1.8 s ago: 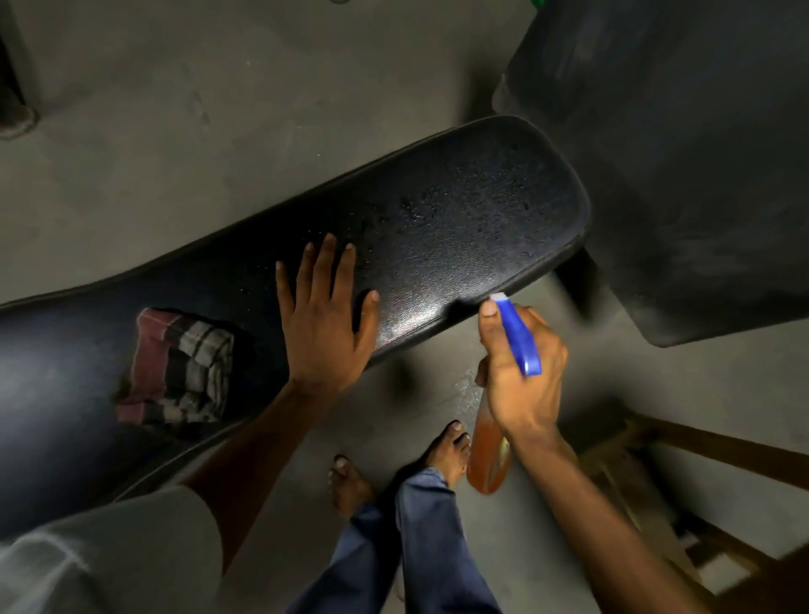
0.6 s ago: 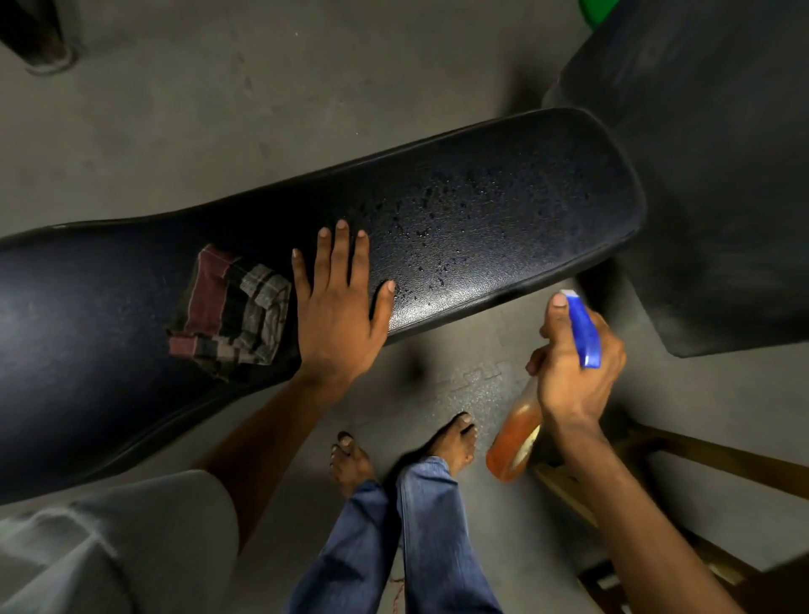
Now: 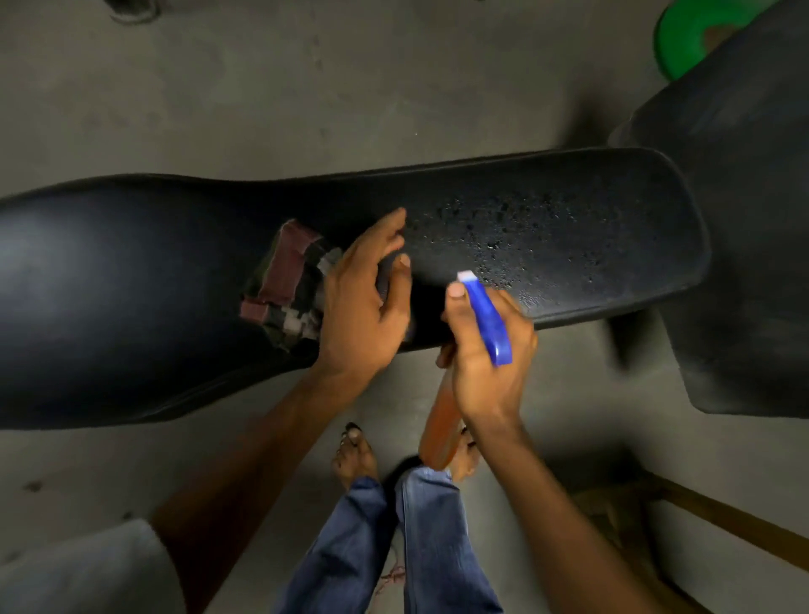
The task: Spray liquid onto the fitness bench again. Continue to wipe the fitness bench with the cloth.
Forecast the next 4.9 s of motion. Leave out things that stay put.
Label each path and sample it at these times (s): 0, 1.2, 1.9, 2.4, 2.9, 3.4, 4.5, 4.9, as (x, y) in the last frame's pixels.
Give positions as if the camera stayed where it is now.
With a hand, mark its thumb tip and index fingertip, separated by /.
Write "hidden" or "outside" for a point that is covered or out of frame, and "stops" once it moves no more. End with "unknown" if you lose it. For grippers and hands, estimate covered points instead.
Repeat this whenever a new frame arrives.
spray bottle with blue nozzle and orange liquid: (460, 373) outside outside stops
red, black and white checked cloth: (291, 286) (291, 286) (291, 286) (327, 267) (379, 240) (438, 239) (563, 235) (600, 196)
left hand: (395, 256)/(391, 216) outside (152, 336)/(124, 344) (295, 274)/(284, 270) (323, 227)/(317, 206) (356, 222)/(348, 197) (452, 215)/(431, 173) (500, 217)/(481, 177)
right hand: (457, 284)/(456, 328) outside (203, 255)/(197, 232) (329, 252)/(328, 222) (352, 247)/(368, 204) (416, 255)/(442, 206) (541, 225)/(565, 192) (585, 185)/(599, 150)

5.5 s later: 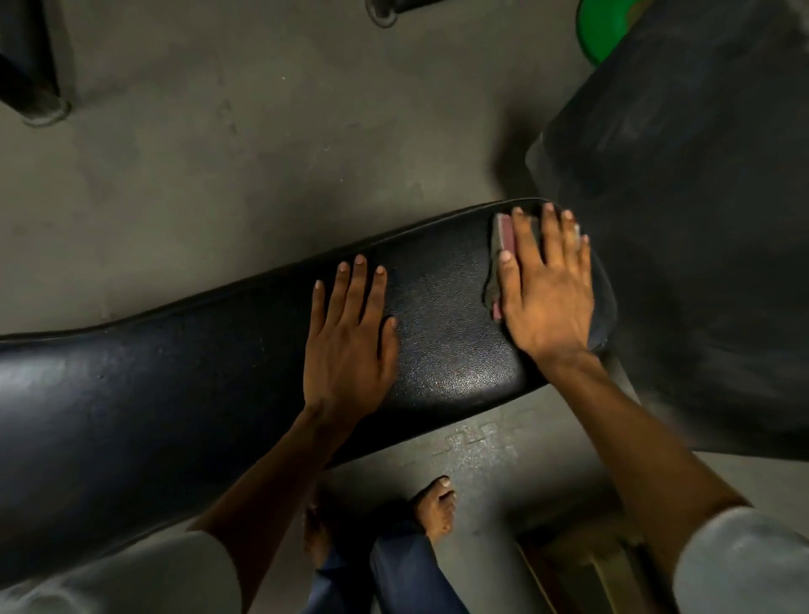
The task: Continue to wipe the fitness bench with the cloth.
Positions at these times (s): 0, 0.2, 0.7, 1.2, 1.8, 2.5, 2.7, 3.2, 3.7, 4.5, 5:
red, black and white checked cloth: (531, 261) (502, 323) (495, 353) (398, 374) (276, 390) (132, 390) (160, 362) (243, 347) (307, 346) (478, 276) (484, 268)
left hand: (388, 316)/(374, 268) (387, 316)/(372, 268) (374, 321)/(357, 273) (281, 366)/(251, 316) (181, 396)/(154, 348) (78, 433)/(37, 393) (100, 417)/(51, 385) (191, 385)/(165, 338) (259, 351)/(233, 303) (364, 322)/(344, 276) (414, 315)/(386, 265)
right hand: (511, 250)/(527, 208) (474, 311)/(494, 266) (474, 342)/(506, 300) (375, 369)/(393, 318) (249, 388)/(266, 335) (102, 398)/(109, 344) (136, 358)/(140, 308) (222, 345)/(227, 294) (285, 342)/(292, 293) (459, 267)/(475, 221) (465, 257)/(473, 213)

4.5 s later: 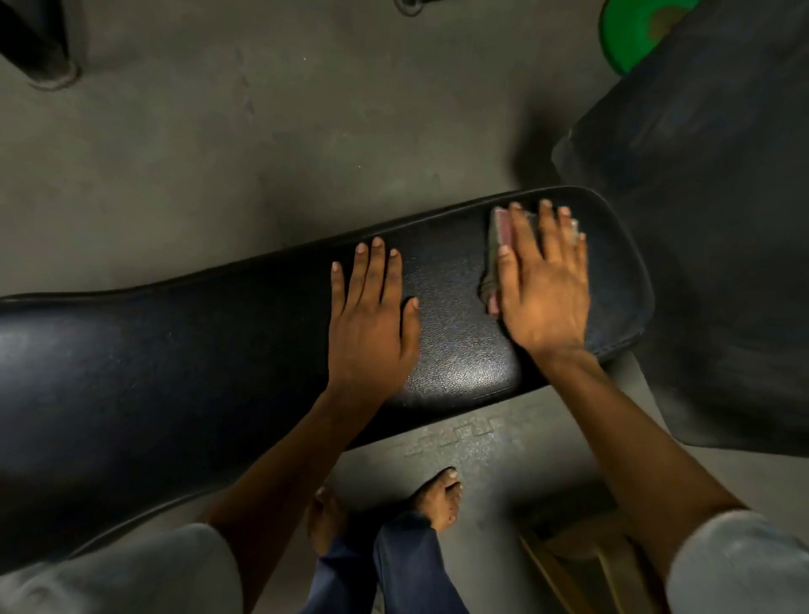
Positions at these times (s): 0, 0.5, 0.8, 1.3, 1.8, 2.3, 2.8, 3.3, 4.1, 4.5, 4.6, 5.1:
spray bottle with blue nozzle and orange liquid: outside outside outside outside outside outside outside outside outside outside outside (25, 384)
red, black and white checked cloth: (526, 257) (530, 249) (570, 268) (464, 314) (353, 331) (199, 361) (185, 391) (205, 373) (190, 386) (172, 394) (180, 388) (191, 393)
left hand: (409, 297)/(388, 252) (459, 293)/(431, 242) (456, 288)/(431, 242) (511, 328)/(505, 276) (394, 351)/(388, 295) (237, 344)/(197, 302) (220, 392)/(206, 338) (250, 367)/(222, 314) outside unknown
right hand: (508, 247)/(524, 202) (514, 238)/(521, 195) (553, 256)/(578, 216) (539, 304)/(544, 264) (458, 318)/(468, 270) (363, 332)/(368, 282) (360, 333)/(367, 284) (350, 334)/(362, 284) (143, 426)/(158, 379) (139, 407)/(160, 356) (155, 385)/(200, 324) (166, 388)/(185, 358)

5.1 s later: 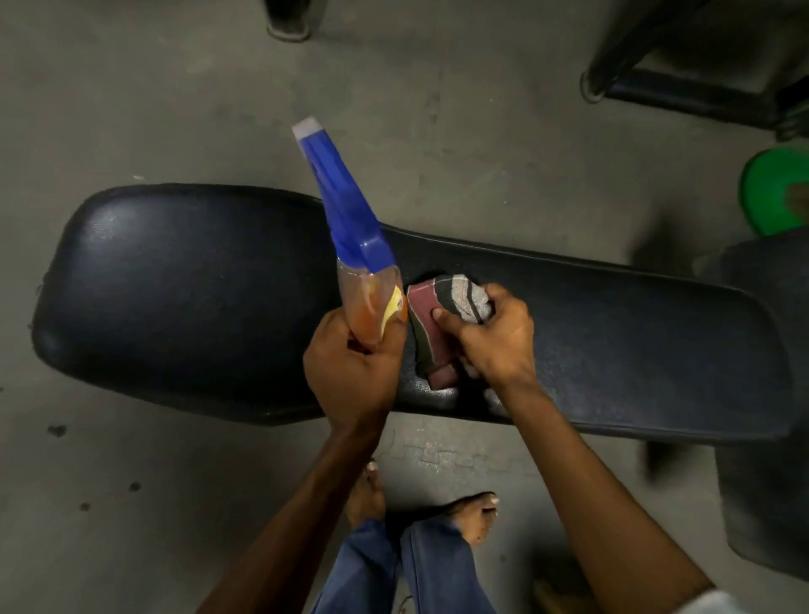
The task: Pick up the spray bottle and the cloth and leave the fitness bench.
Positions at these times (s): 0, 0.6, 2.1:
spray bottle with blue nozzle and orange liquid: (365, 268) (567, 333) outside
red, black and white checked cloth: (450, 327) (620, 403) outside
left hand: (393, 314)/(379, 332) (570, 380)/(545, 383) outside
right hand: (435, 315)/(455, 299) (615, 392)/(626, 382) outside

